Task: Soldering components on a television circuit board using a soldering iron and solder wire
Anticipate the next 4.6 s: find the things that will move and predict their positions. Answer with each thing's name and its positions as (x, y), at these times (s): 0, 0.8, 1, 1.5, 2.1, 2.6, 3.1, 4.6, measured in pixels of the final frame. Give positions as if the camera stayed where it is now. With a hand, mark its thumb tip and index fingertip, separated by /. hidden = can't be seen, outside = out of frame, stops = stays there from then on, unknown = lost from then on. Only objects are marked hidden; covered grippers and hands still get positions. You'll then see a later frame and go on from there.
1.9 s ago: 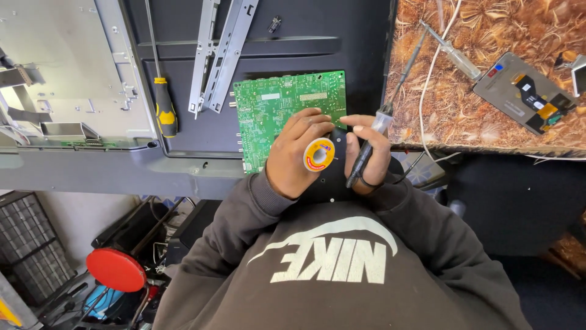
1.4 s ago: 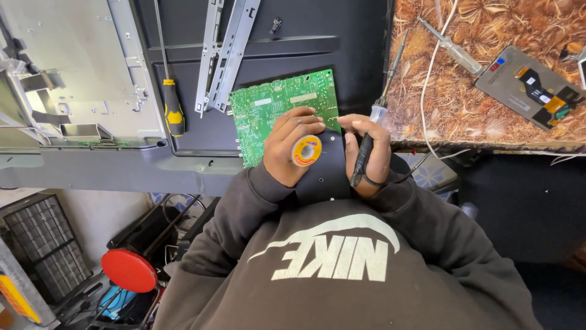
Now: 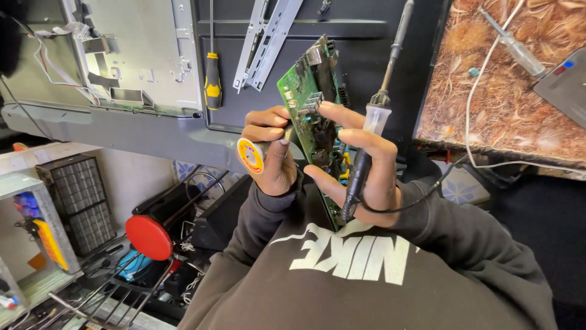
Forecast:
green circuit board with black plate: (316, 124) (350, 100) (337, 102) (333, 98) stops
solder wire spool with orange label: (252, 155) (355, 141) (349, 135) (328, 138) (307, 79) (340, 86) (348, 96) (355, 75)
soldering iron with black handle: (375, 119) (443, 93) (452, 95) (410, 87) (400, 91) (395, 100) (399, 97) (436, 108)
left hand: (282, 139)/(279, 137) (377, 118)/(379, 113) (367, 113)/(370, 110) (353, 114)/(357, 110) (342, 68)/(325, 60) (355, 76)/(348, 58) (345, 92)/(350, 67) (344, 91)/(353, 63)
right hand: (311, 171)/(345, 140) (399, 115)/(432, 98) (389, 112)/(432, 97) (364, 106)/(383, 96) (354, 111)/(369, 99) (354, 113)/(366, 104) (359, 111)/(370, 101) (449, 104)/(455, 109)

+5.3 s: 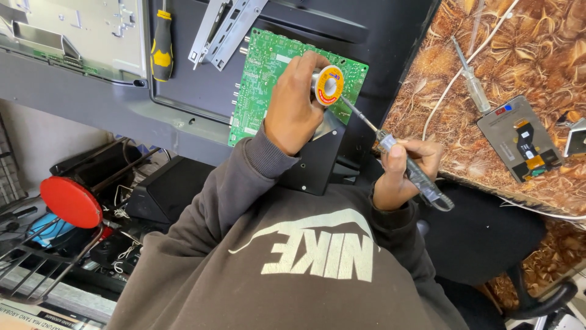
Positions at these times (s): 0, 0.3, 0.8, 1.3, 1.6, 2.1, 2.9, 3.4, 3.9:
soldering iron with black handle: (389, 144) (383, 147) (380, 151) (391, 145) (394, 142) (393, 142) (374, 150) stops
right hand: (400, 147)/(402, 149) (389, 154)/(395, 151) (379, 162)/(385, 159) (400, 150)/(403, 150) (405, 143)/(406, 145) (404, 145)/(405, 146) (372, 162)/(378, 158) (374, 164)/(380, 159) (369, 164)/(375, 160)

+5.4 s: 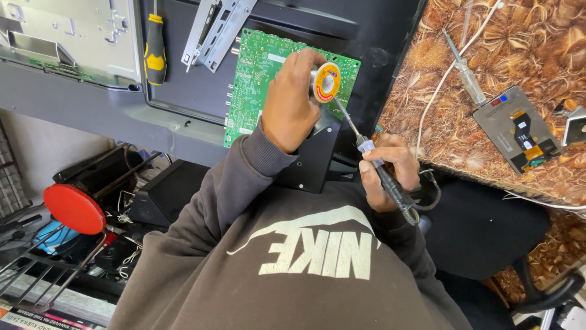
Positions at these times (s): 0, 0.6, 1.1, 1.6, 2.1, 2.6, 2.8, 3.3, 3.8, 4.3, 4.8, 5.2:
soldering iron with black handle: (367, 148) (388, 141) (395, 129) (395, 129) (390, 132) (380, 139) (376, 140) (371, 143) (369, 144) stops
left hand: (305, 96)/(322, 69) (309, 94)/(323, 69) (313, 90)/(323, 67) (316, 89)/(324, 66) (316, 90)/(323, 67) (310, 92)/(323, 67) (313, 90)/(322, 66) (315, 88)/(323, 67) (315, 88)/(323, 66) (312, 89)/(320, 68) stops
right hand: (362, 162)/(367, 156) (397, 148)/(399, 145) (412, 130)/(407, 132) (411, 130)/(407, 131) (403, 135)/(402, 136) (392, 141)/(394, 142) (385, 145)/(389, 143) (372, 153)/(377, 149) (368, 155)/(372, 152) stops

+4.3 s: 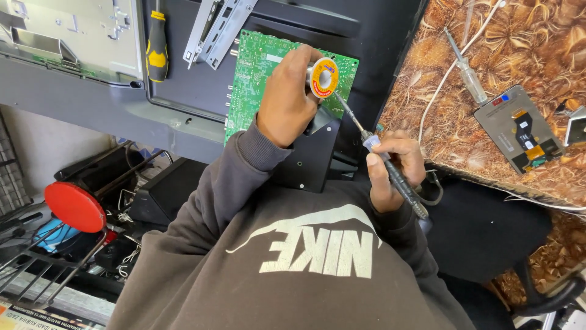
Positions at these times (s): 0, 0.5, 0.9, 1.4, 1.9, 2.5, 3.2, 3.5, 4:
right hand: (373, 155)/(376, 152) (370, 155)/(375, 151) (370, 155)/(374, 152) (367, 156)/(371, 153) (364, 158)/(369, 154) (357, 160)/(359, 158) (369, 157)/(371, 153) (374, 155)/(377, 153) (368, 156)/(371, 152)

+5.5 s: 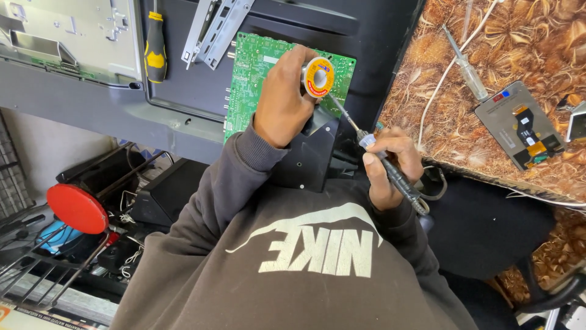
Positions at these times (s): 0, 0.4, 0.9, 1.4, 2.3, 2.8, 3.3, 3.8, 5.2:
solder wire spool with orange label: (318, 77) (318, 77) (317, 77) (317, 77) (316, 79) (321, 75) (321, 76) (320, 77) (309, 88)
soldering iron with black handle: (368, 142) (369, 142) (368, 142) (368, 142) (369, 142) (367, 142) (365, 142) (368, 144) (429, 154)
right hand: (368, 153)/(372, 151) (368, 154)/(372, 151) (368, 154)/(372, 151) (369, 154)/(372, 153) (370, 153)/(372, 151) (368, 153)/(371, 152) (366, 153)/(369, 152) (369, 157)/(373, 154) (429, 170)/(443, 169)

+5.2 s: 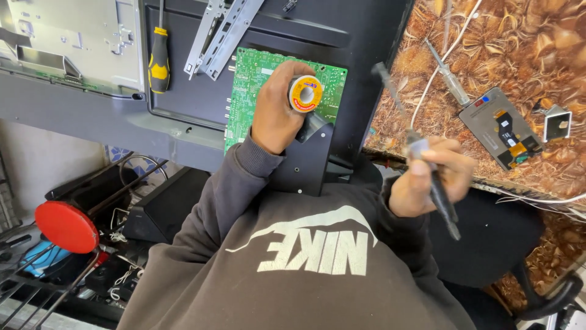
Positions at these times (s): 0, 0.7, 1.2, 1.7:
green circuit board with black plate: (286, 112) (286, 112) (284, 117) (296, 120)
solder wire spool with orange label: (306, 93) (299, 97) (293, 96) (328, 21)
soldering iron with black handle: (418, 148) (431, 117) (356, 111) (355, 132)
left hand: (305, 97)/(312, 78) (322, 99)/(310, 74) (310, 95)/(304, 76) (333, 34)/(336, 13)
right hand: (420, 163)/(432, 162) (405, 131)/(421, 111) (324, 123)/(329, 110) (319, 136)/(330, 138)

